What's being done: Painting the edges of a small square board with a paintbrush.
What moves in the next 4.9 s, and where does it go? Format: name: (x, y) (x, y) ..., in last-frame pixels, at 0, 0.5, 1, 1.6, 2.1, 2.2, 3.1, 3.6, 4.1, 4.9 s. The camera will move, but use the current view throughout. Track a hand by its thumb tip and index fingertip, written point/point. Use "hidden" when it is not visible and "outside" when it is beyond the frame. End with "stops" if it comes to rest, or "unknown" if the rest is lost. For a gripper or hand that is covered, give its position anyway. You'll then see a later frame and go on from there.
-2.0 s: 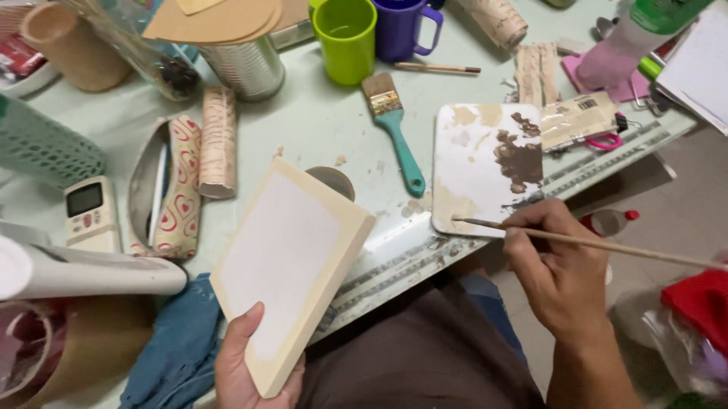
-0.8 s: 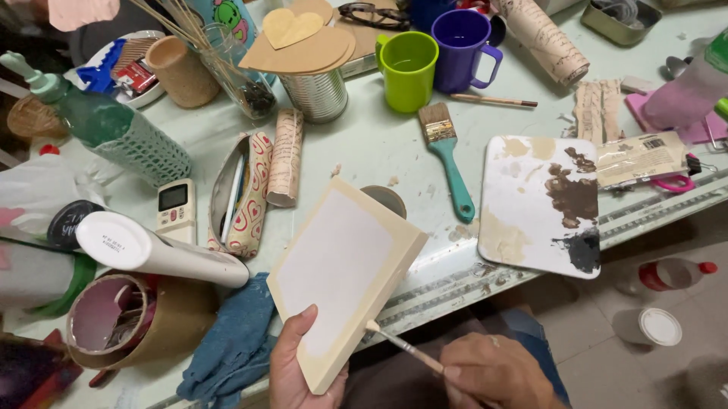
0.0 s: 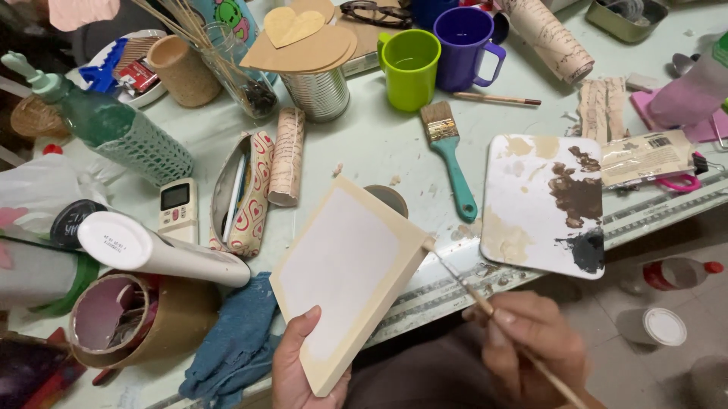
square white board with cream edges: (348, 281) (349, 280) (350, 279) (350, 277) (348, 277) (352, 276) (352, 264) stops
thin long wooden paintbrush: (521, 345) (551, 320) (536, 363) (531, 346) (530, 329) (540, 328) (458, 357) (461, 372) (456, 391) (481, 364)
left hand: (315, 310)/(327, 292) (317, 310)/(324, 287) (316, 309)/(320, 286) (316, 308)/(319, 285) (317, 307)/(319, 284) (318, 307)/(321, 284) (318, 301)/(320, 273) stops
right hand: (485, 336)/(497, 315) (512, 305)/(514, 291) (481, 346)/(479, 331) (500, 333)/(502, 319) (501, 307)/(505, 297) (501, 304)/(507, 296) (452, 368)/(451, 355) (444, 375)/(444, 365) (433, 387)/(433, 381) (459, 376)/(453, 349)

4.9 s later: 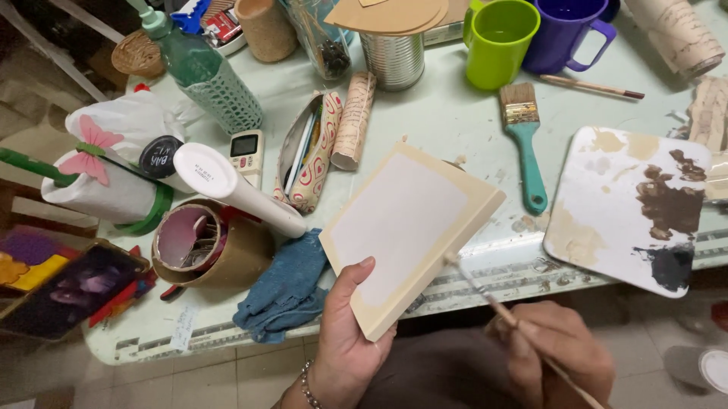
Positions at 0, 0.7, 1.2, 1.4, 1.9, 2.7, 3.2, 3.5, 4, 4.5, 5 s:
square white board with cream edges: (409, 235) (406, 231) (408, 230) (407, 230) (400, 224) (400, 224) (381, 217) (376, 213) (368, 212) (372, 212) (381, 221)
thin long wooden paintbrush: (540, 350) (442, 394) (449, 382) (467, 377) (446, 353) (503, 358) (501, 364) (502, 376) (719, 319) (706, 274) (647, 364)
left hand: (373, 263)/(373, 237) (370, 257)/(373, 238) (372, 257)/(376, 237) (371, 257)/(374, 238) (368, 251)/(377, 234) (368, 250)/(368, 232) (365, 257)/(360, 221) (372, 262)/(349, 224) (375, 276)/(344, 234) (386, 281)/(351, 231) (393, 287)/(357, 241)
right hand: (514, 358)/(512, 330) (453, 379)/(465, 400) (452, 373)/(447, 379) (463, 384)/(461, 376) (447, 363)/(434, 341) (497, 361)/(491, 350) (500, 370)/(504, 385) (502, 380)/(496, 379) (687, 302)/(696, 296) (627, 260)/(624, 261) (604, 329)/(606, 318)

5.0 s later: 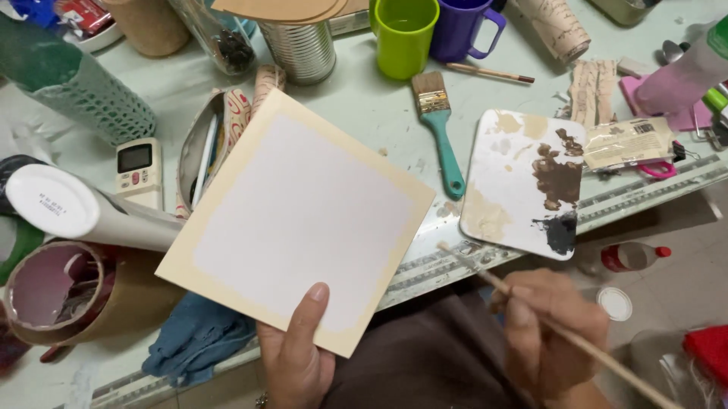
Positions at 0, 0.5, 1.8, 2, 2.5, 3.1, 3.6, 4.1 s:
thin long wooden paintbrush: (555, 325) (540, 330) (543, 307) (485, 361) (495, 324) (462, 364) (447, 376) (423, 389)
left hand: (320, 292)/(277, 247) (327, 298)/(282, 254) (331, 301)/(288, 255) (328, 296)/(292, 254) (324, 288)/(284, 253) stops
right hand: (519, 299)/(519, 289) (469, 310)/(468, 300) (490, 270)/(498, 258) (455, 331)/(453, 323) (442, 315)/(435, 325) (422, 354)/(423, 345) (409, 357)/(411, 363) (395, 372)/(392, 376)

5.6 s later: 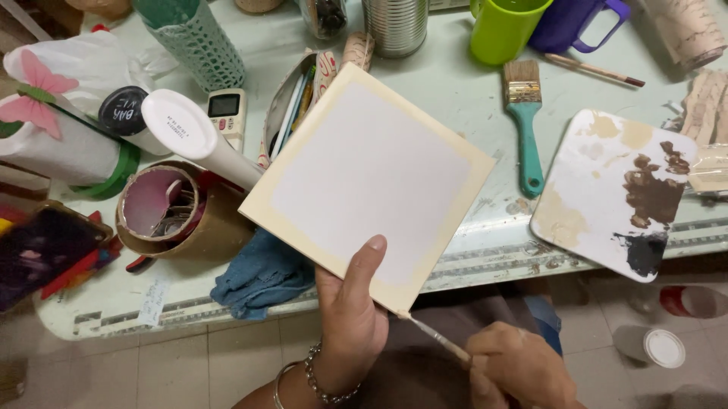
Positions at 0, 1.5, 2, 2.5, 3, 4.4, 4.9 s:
square white board with cream edges: (371, 187) (408, 237) (405, 223) (404, 214) (380, 214) (387, 209) (384, 208)
thin long wooden paintbrush: (478, 365) (627, 260) (717, 252) (688, 234) (601, 367) (582, 348) (597, 357)
left hand: (378, 244)/(347, 210) (357, 297)/(354, 256) (382, 263)/(382, 219) (401, 228)/(385, 181) (381, 268)/(351, 217) (389, 267)/(352, 211) (388, 268)/(353, 214)
right hand: (472, 371)/(494, 371) (543, 224)/(568, 219) (646, 221)/(629, 212) (613, 240)/(600, 238) (556, 326)/(562, 311) (533, 307)/(539, 299) (538, 309)/(542, 303)

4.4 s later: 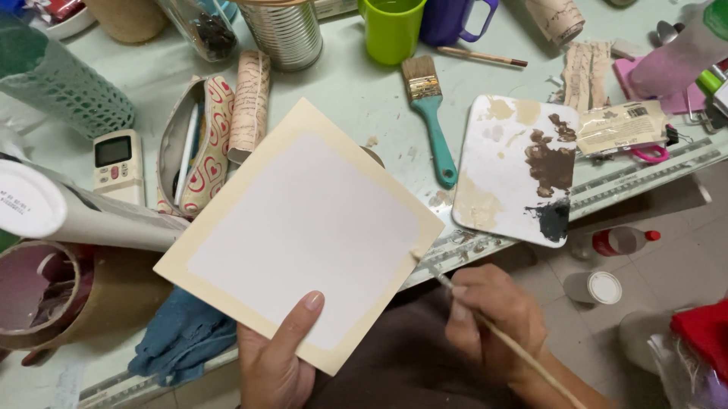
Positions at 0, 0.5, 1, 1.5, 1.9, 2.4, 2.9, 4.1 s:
square white board with cream edges: (305, 236) (302, 237) (303, 238) (301, 237) (302, 236) (301, 225) (306, 223) (304, 210)
thin long wooden paintbrush: (506, 337) (519, 344) (557, 312) (533, 335) (565, 312) (450, 366) (470, 350) (443, 356)
left hand: (315, 299)/(271, 245) (314, 300)/(272, 248) (314, 298)/(273, 247) (311, 297)/(271, 247) (310, 294)/(268, 244) (311, 283)/(270, 240) (315, 279)/(276, 235) (317, 264)/(289, 233)
right hand: (459, 306)/(462, 297) (463, 308)/(464, 302) (473, 266)/(473, 256) (477, 266)/(477, 255) (489, 273)/(490, 263) (420, 334)/(416, 330) (432, 308)/(438, 303) (395, 345)/(398, 335)

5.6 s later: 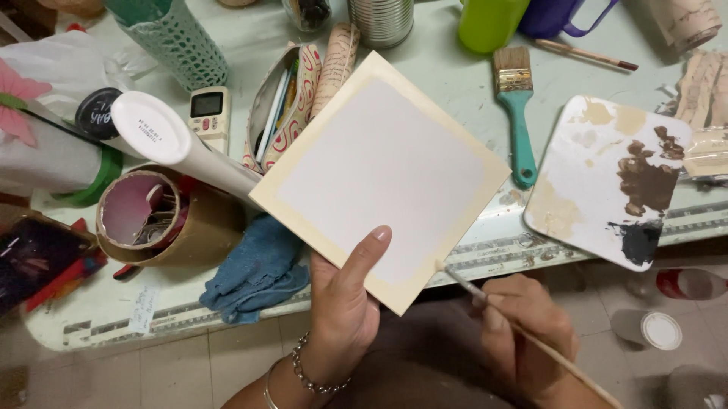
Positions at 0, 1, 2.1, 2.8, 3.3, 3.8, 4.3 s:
square white board with cream edges: (382, 182) (408, 188) (380, 214) (373, 212) (378, 211) (377, 216) (377, 217)
thin long wooden paintbrush: (535, 341) (623, 256) (688, 273) (632, 213) (614, 324) (689, 311) (660, 344)
left hand: (384, 233)/(355, 194) (384, 255)/(360, 197) (310, 256)/(328, 220) (297, 246)/(320, 214) (296, 246)/(327, 213) (303, 252)/(329, 220) (303, 249)/(335, 224)
right hand: (488, 321)/(488, 312) (579, 235)/(572, 206) (641, 232)/(638, 213) (580, 216)/(580, 211) (563, 280)/(575, 264) (590, 252)/(583, 238) (546, 297)/(531, 284)

